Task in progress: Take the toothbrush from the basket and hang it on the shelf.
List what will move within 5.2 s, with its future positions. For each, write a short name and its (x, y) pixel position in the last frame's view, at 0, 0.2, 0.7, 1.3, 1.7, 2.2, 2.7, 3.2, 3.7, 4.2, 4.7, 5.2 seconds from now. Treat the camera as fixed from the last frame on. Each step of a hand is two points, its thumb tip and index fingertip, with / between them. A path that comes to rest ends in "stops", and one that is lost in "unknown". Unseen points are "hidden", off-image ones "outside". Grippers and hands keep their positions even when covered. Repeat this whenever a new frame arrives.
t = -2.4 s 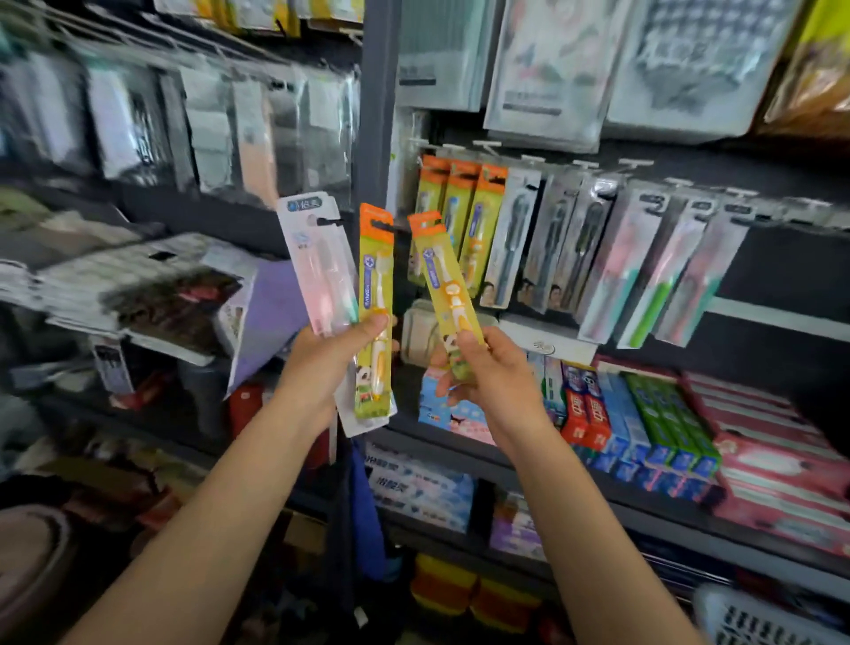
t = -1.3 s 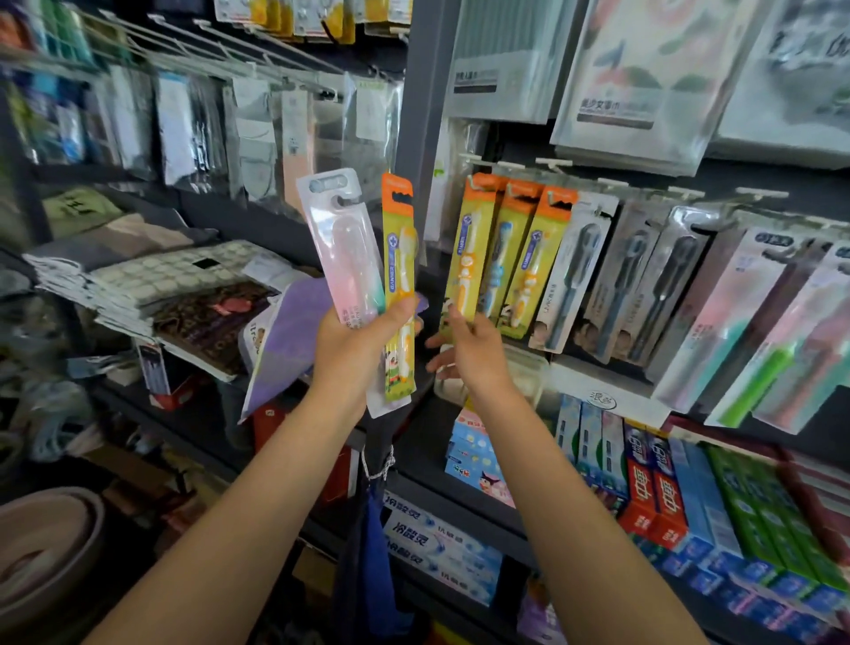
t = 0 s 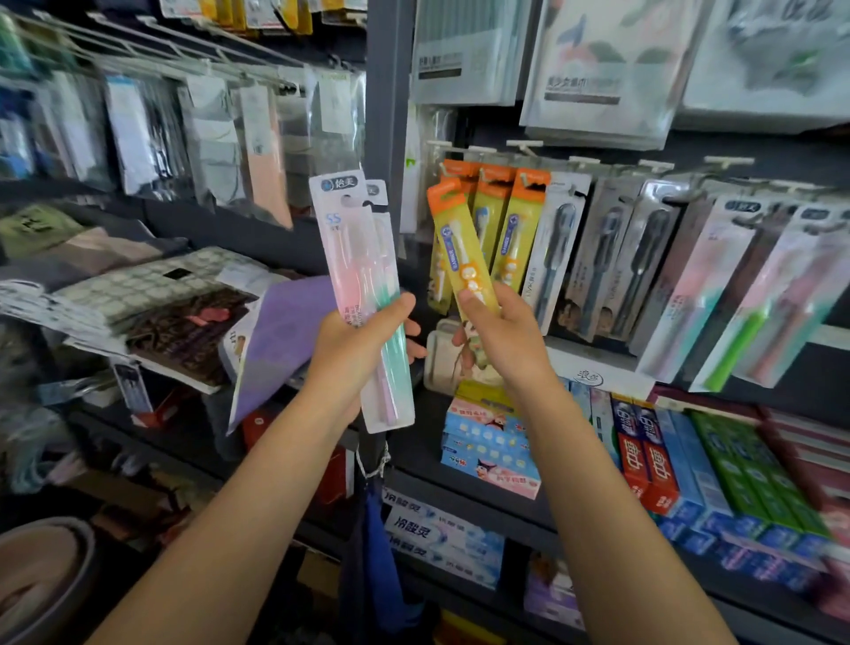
yellow children's toothbrush pack: (467, 270) (481, 254) (476, 251) (482, 246) stops
pastel pack with lilac toothbrush: (364, 299) (362, 299) (378, 300) (395, 313) (416, 340) (388, 382) (432, 384) (741, 404) (795, 388) (788, 381) (804, 382) (807, 391)
pastel pack with pink toothbrush: (382, 239) (382, 234) (404, 238) (428, 280) (453, 297) (418, 349) (533, 394) outside outside outside outside outside
left hand: (408, 297)/(406, 301) (408, 297)/(405, 300) (422, 302)/(416, 303) (436, 311)/(434, 315) (458, 357)/(464, 323) (428, 403)/(441, 374) (457, 346)/(483, 381) (765, 386)/(770, 399) (801, 368)/(810, 363) (803, 371)/(796, 356) (828, 368)/(831, 365) (807, 382)/(832, 382)
right hand: (467, 289)/(461, 296) (474, 273)/(468, 274) (459, 299)/(452, 317) (460, 321)/(475, 340) (436, 319)/(426, 330) (419, 364)/(401, 389) (551, 363)/(539, 384) (844, 410)/(832, 383) outside outside outside/(831, 402) (837, 416)/(804, 428)

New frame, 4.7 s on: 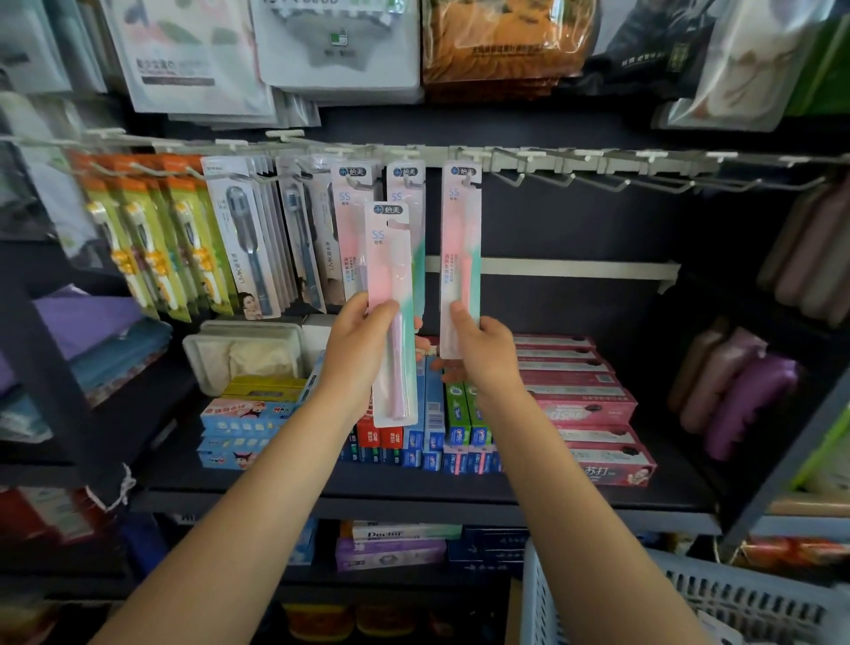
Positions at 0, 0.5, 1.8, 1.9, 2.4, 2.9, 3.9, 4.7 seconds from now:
pastel pack with lilac toothbrush: (392, 314) (403, 320) (462, 264) (462, 266) (457, 251) (455, 288) stops
pastel pack with pink toothbrush: (460, 261) (450, 240) hidden hidden hidden hidden hidden hidden
left hand: (402, 299)/(410, 295) (406, 313)/(415, 309) (446, 271)/(446, 267) (450, 278)/(452, 276) (451, 308)/(453, 324) (449, 561)/(451, 567) outside outside
right hand: (456, 302)/(453, 323) (431, 335)/(425, 349) (469, 266)/(459, 284) (471, 276)/(460, 295) (465, 319)/(456, 340) (511, 590)/(514, 602) outside outside

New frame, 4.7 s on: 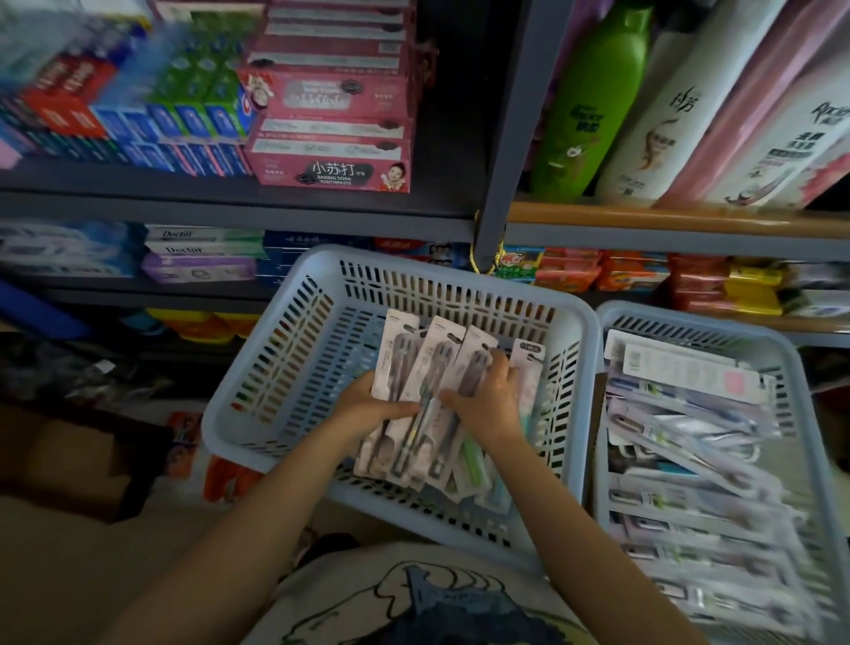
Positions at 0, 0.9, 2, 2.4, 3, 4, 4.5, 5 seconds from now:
pastel pack with green toothbrush: (471, 463) (471, 463) (316, 338) (62, 250) outside outside outside outside
white pack with gray toothbrush: (457, 406) (417, 385) (238, 357) outside outside outside outside outside
white pack with gray toothbrush: (422, 402) (374, 388) (215, 391) outside outside outside outside outside
white pack with gray toothbrush: (389, 386) (350, 346) (193, 359) outside outside outside outside outside
left hand: (425, 401)/(403, 375) (389, 366)/(396, 358) (266, 364)/(261, 341) (83, 292)/(89, 263) outside outside outside outside
right hand: (444, 390)/(492, 349) (413, 344)/(414, 376) (324, 343)/(318, 352) (110, 268)/(113, 277) outside outside outside outside

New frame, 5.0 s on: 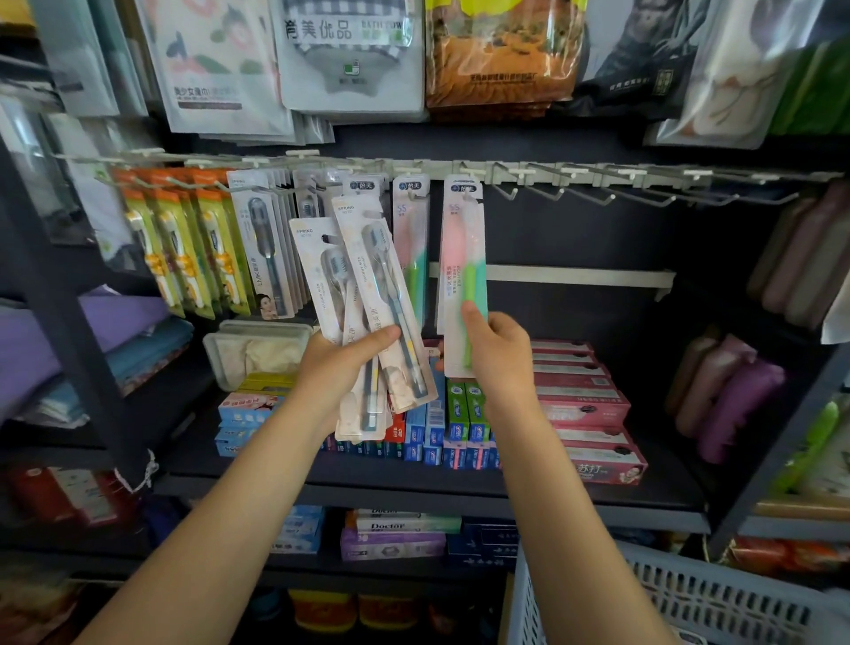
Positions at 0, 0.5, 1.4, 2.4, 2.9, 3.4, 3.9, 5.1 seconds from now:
pastel pack with green toothbrush: (464, 277) (463, 266) (451, 255) stops
white pack with gray toothbrush: (385, 303) (379, 321) (290, 291) (291, 264) (310, 257) (333, 243) (331, 235) (331, 235)
white pack with gray toothbrush: (361, 352) (353, 369) (136, 370) (57, 376) (172, 332) (256, 319) (238, 309) (193, 265)
white pack with gray toothbrush: (331, 306) (326, 320) (149, 328) (130, 325) (188, 309) (229, 315) (217, 320) (191, 325)
left hand: (399, 330)/(385, 308) (393, 346)/(379, 329) (211, 328)/(232, 331) (184, 333)/(207, 335) (243, 316)/(254, 319) (279, 334)/(284, 327) (272, 330)/(262, 313) (207, 300)/(231, 310)
right hand: (467, 306)/(460, 334) (456, 338)/(468, 360) (295, 318)/(302, 334) (285, 289)/(304, 327) (313, 316)/(309, 333) (333, 307)/(327, 326) (286, 360)/(282, 376) (304, 323)/(297, 320)

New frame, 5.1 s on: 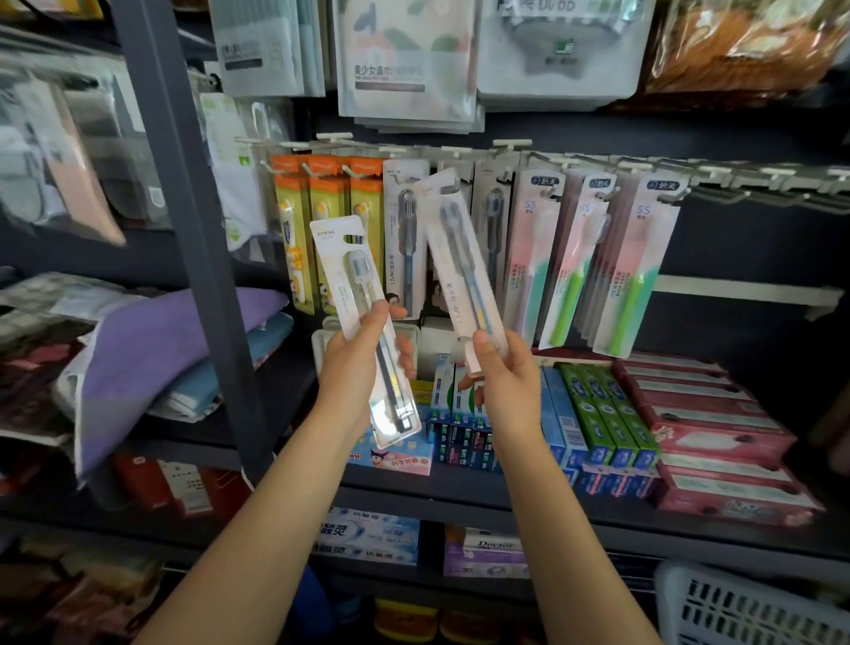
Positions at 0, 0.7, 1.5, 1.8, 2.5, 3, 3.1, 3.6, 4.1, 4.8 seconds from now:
white pack with gray toothbrush: (461, 273) (458, 240) (477, 217) (477, 217) (477, 217) (477, 217) (477, 217) (477, 217) (477, 217) hidden
white pack with gray toothbrush: (367, 330) (385, 340) (462, 315) (501, 295) (502, 269) (501, 267) (499, 264) (494, 264) (487, 244) hidden
left hand: (383, 303)/(407, 315) (391, 320)/(403, 319) (469, 320)/(473, 315) (498, 315)/(502, 310) (488, 273)/(487, 266) (484, 256)/(483, 253) (483, 250)/(482, 248) (476, 345)/(478, 356) (477, 311)/(474, 327) (535, 571)/(540, 576)
right hand: (480, 333)/(474, 329) (446, 294)/(432, 324) (466, 353)/(455, 354) (512, 329)/(496, 327) (498, 314)/(485, 315) (510, 311)/(488, 306) (505, 307)/(481, 296) (494, 349)/(479, 367) (486, 320)/(474, 334) (605, 606)/(616, 629)

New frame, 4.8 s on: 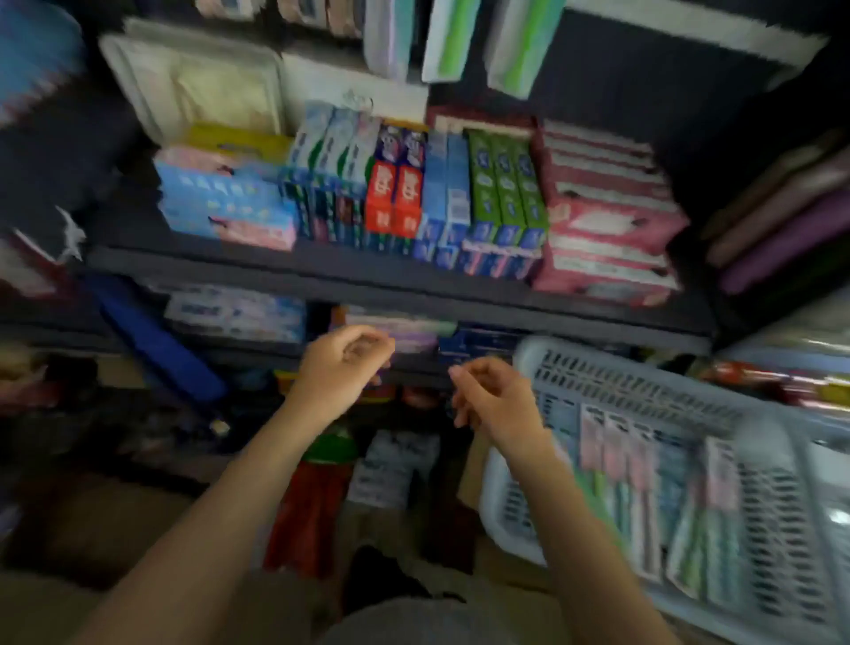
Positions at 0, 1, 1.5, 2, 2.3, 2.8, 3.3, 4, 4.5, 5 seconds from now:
bunch of pastel toothbrush packs: (618, 485) (677, 517) (678, 503) (673, 506) (676, 497) (718, 501) (729, 454) (157, 282) (172, 39) outside
pastel pack with blue toothbrush: hidden hidden hidden (646, 542) (648, 519) (677, 477) (641, 410) (310, 242) outside outside
left hand: (387, 343)/(392, 347) (623, 496)/(574, 462) (629, 504)/(575, 464) (623, 493)/(602, 477) (634, 485)/(602, 464) (650, 475)/(634, 453) (636, 411)/(608, 379) (293, 252)/(260, 199) (303, 68)/(264, 7) outside
right hand: (452, 371)/(458, 388) (603, 477)/(625, 450) (625, 479)/(620, 481) (617, 482)/(627, 495) (630, 480)/(635, 484) (672, 459)/(655, 448) (644, 409)/(624, 403) (317, 269)/(302, 265) outside outside

